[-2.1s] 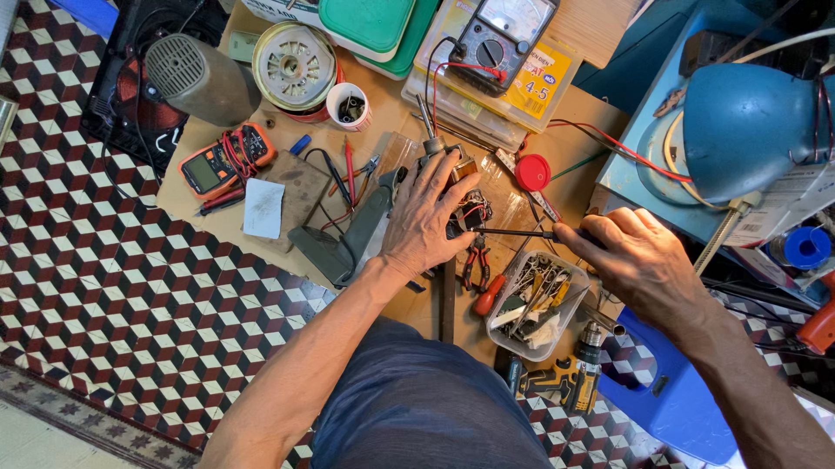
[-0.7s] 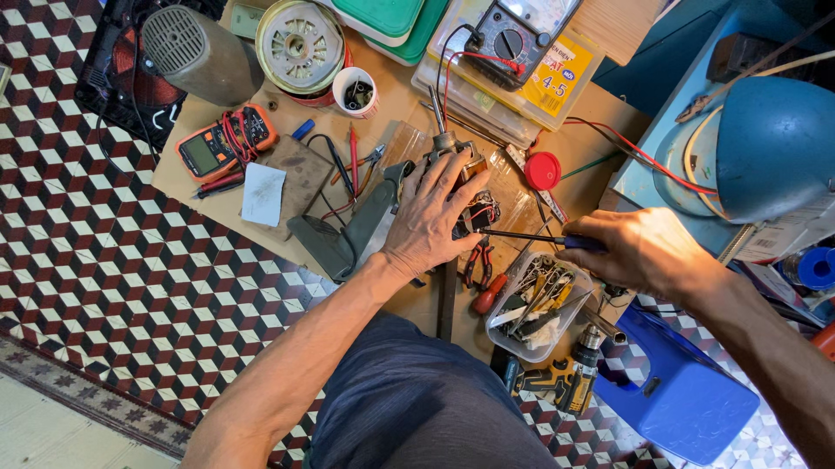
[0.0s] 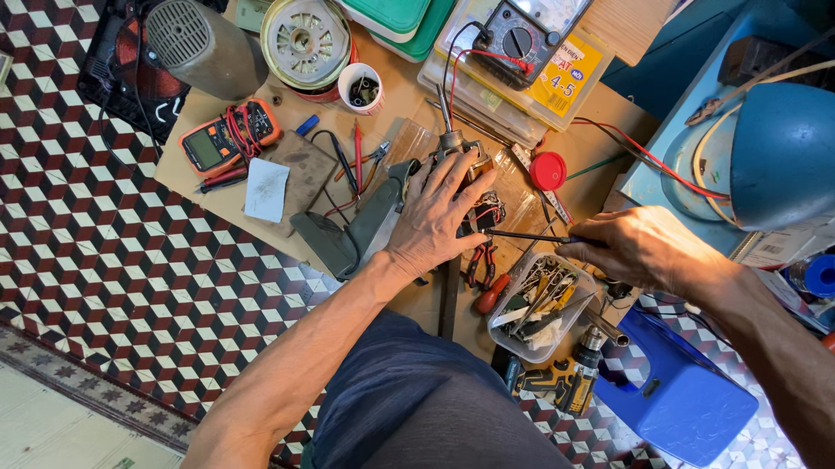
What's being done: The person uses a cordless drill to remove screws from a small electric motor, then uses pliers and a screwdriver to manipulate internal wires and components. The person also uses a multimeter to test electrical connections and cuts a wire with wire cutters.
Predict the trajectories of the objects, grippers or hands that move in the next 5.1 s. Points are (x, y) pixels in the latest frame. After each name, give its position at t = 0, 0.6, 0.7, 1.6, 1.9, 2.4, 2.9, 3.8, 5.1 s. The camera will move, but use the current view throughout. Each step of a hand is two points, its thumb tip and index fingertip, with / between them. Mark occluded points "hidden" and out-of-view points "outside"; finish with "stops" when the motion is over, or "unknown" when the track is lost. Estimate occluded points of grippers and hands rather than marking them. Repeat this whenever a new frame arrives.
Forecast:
long screwdriver with purple handle: (555, 238) (577, 269) (556, 264) hidden hidden hidden hidden (551, 213) (551, 213)
green plastic box lid: (386, 13) (386, 13) (386, 13) (386, 13) outside outside outside outside outside
small white card: hidden hidden hidden hidden hidden hidden outside outside (458, 3)
left hand: (486, 244)/(494, 173) (467, 245)/(469, 174) (459, 233)/(456, 160) (340, 71)/(347, 52) (356, 67)/(370, 47) (366, 32)/(382, 40) (373, 24)/(377, 30) (410, 16)/(396, 5) (411, 7)/(407, 4)
right hand: (568, 259)/(570, 239) (574, 291)/(588, 278) (559, 288)/(566, 281) (367, 138)/(386, 109) (342, 37)/outside (360, 13)/outside (417, 2)/outside (438, 24)/(476, 7) (452, 29)/(454, 50)

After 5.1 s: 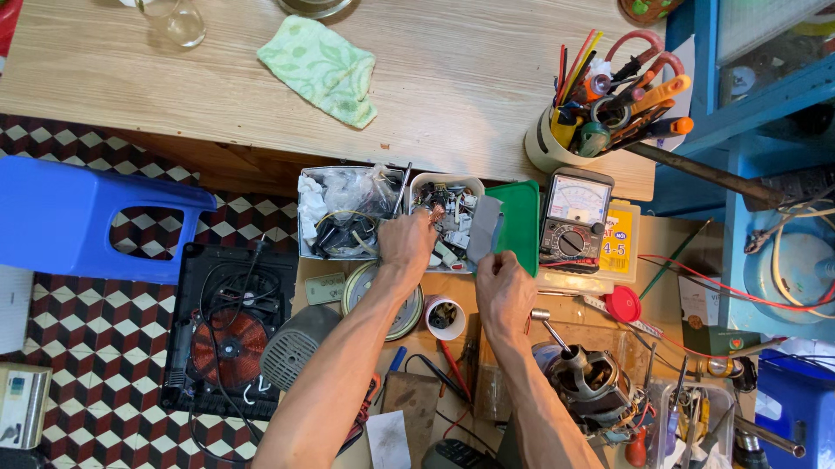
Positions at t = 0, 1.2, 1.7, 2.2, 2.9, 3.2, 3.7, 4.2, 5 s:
small white card: (484, 229) (474, 195) (486, 197) (465, 229) (469, 177) (465, 176) (452, 196) (446, 187) (446, 187)
small copper wire bundle: (434, 216) (404, 222) (397, 220) (402, 221) (415, 208) (414, 209) (412, 210) (414, 214) (407, 206)
thin white sleeve tube: hidden hidden hidden hidden hidden hidden hidden (426, 244) (505, 244)
left hand: (429, 227)/(422, 224) (406, 240)/(406, 237) (400, 237)/(402, 234) (405, 240)/(405, 237) (419, 221)/(415, 220) (432, 233)/(422, 215) (414, 226)/(419, 224) (406, 225)/(412, 220) (483, 239)/(492, 238)
right hand: (490, 254)/(493, 262) (470, 223)/(469, 222) (467, 227)/(464, 221) (465, 196)/(470, 192) (453, 209)/(456, 209) (443, 213)/(447, 205) (445, 229)/(438, 191) (457, 216)/(450, 227) (514, 263)/(513, 239)

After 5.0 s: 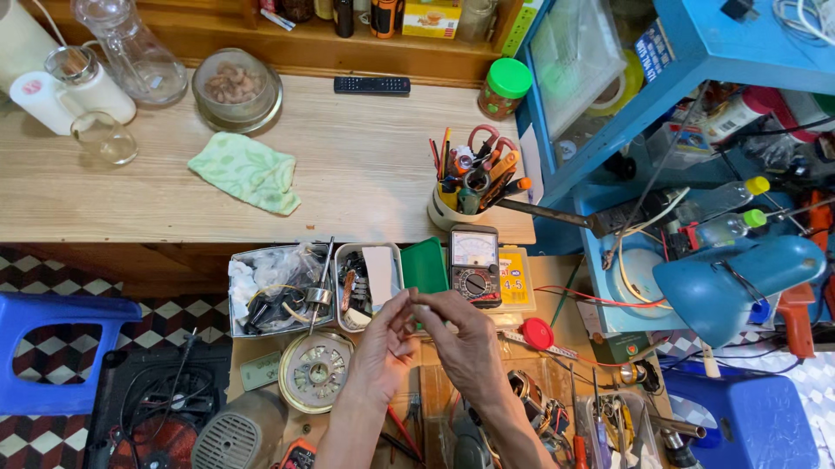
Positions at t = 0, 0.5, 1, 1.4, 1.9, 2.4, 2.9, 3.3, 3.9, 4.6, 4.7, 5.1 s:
cream cup full of scissors and tools: (462, 195) (462, 195) (439, 207) (445, 205) (447, 203) (458, 187) (461, 193) (450, 192) stops
thin white sleeve tube: (415, 298) (467, 268) (424, 234) (456, 230) (444, 228) (521, 168) (493, 161) (477, 161) (459, 164) (446, 165) stops
left hand: (400, 297)/(409, 295) (423, 210)/(414, 204) (421, 210)/(412, 187) (409, 202)/(410, 197) (433, 157)/(440, 177) (424, 198)/(434, 204) (450, 203)/(437, 207) (434, 196)/(437, 202) (433, 199)/(438, 203) (438, 195)/(441, 202) stops
right hand: (418, 312)/(415, 292) (475, 265)/(471, 272) (445, 220)/(442, 224) (483, 208)/(481, 211) (473, 217)/(463, 215) (516, 164)/(504, 156) (497, 158)/(497, 151) (476, 160)/(477, 151) (455, 168)/(455, 159) (446, 172)/(447, 162) stops

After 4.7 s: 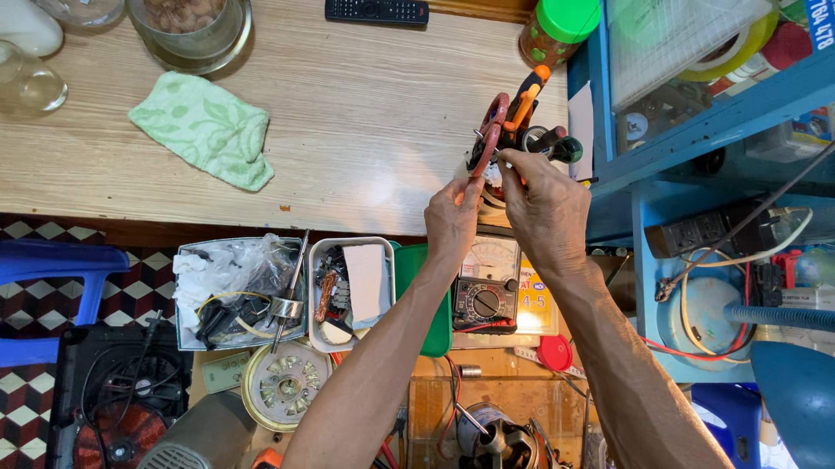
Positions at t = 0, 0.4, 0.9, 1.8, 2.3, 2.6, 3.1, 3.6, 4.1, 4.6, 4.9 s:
left hand: (480, 179)/(482, 185) (480, 179)/(482, 187) (482, 180)/(480, 184) (483, 178)/(477, 180) (474, 181)/(473, 181) (475, 191)/(475, 186) (485, 212)/(487, 204) (489, 187)/(483, 184) (486, 179)/(485, 182) (487, 178)/(486, 185) (494, 179)/(485, 187)
right hand: (503, 168)/(503, 154) (503, 164)/(502, 154) (501, 159)/(502, 153) (493, 165)/(497, 163) (492, 159)/(494, 155) (501, 168)/(506, 151) (520, 185)/(521, 174) (504, 184)/(505, 167) (510, 173)/(510, 154) (517, 189)/(520, 176) (509, 188)/(513, 179)

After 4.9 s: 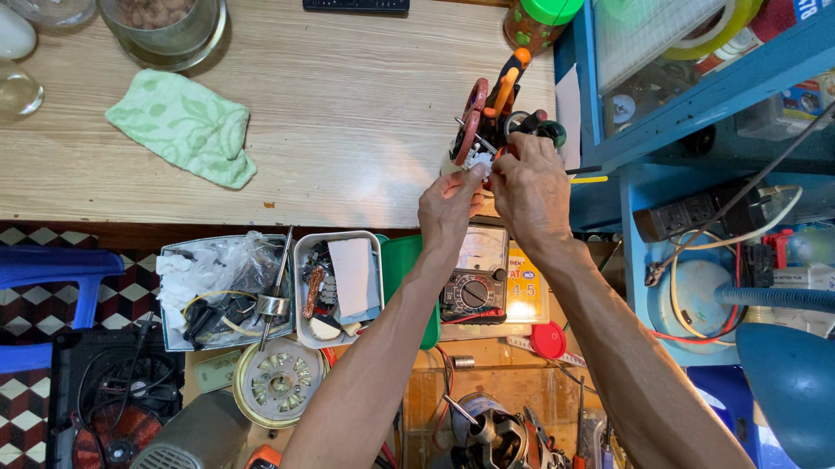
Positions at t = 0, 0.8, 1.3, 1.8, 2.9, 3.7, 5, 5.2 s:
thin white sleeve tube: hidden (542, 295) outside outside (540, 461) (517, 450) (507, 444) (517, 438)
left hand: (481, 168)/(474, 177) (522, 323)/(526, 290) outside outside outside/(490, 466) (492, 466)/(492, 448) (480, 458)/(486, 447) (485, 460)/(488, 447)
right hand: (495, 176)/(499, 167) (575, 316)/(566, 299) outside outside (547, 452)/(538, 449) (526, 445)/(518, 442) (503, 453)/(499, 445) (516, 442)/(512, 437)

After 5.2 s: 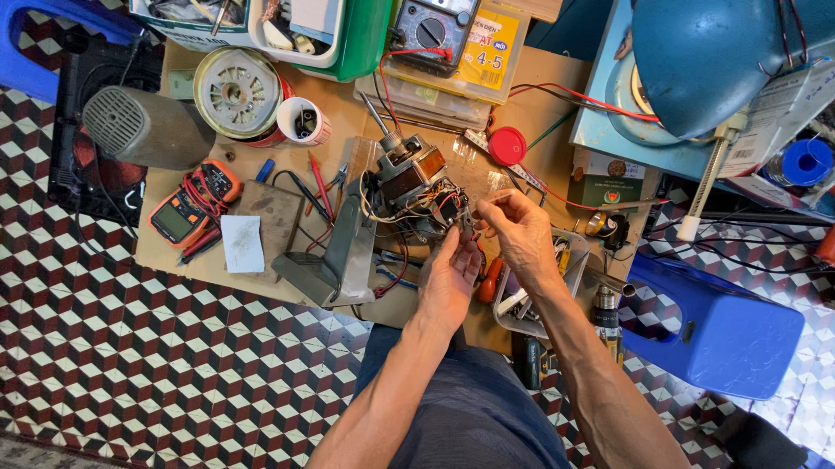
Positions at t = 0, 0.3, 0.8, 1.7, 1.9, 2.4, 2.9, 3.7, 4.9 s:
thin white sleeve tube: (485, 206) (491, 203) (509, 204) (423, 223) (425, 222) (441, 220) (447, 215) (452, 218) (463, 219)
left hand: (451, 232)/(459, 227) (451, 240)/(456, 234) (456, 242)/(458, 236) (438, 221)/(435, 212) (440, 216)/(436, 208) (450, 220)/(449, 206) (444, 219)/(442, 208) (451, 222)/(451, 212) (454, 224)/(458, 210)
right hand: (482, 206)/(481, 208) (489, 202)/(487, 204) (491, 210)/(495, 206) (467, 242)/(463, 238) (461, 235)/(456, 232) (460, 225)/(458, 215) (459, 223)/(457, 212) (470, 219)/(464, 215) (492, 231)/(490, 221)

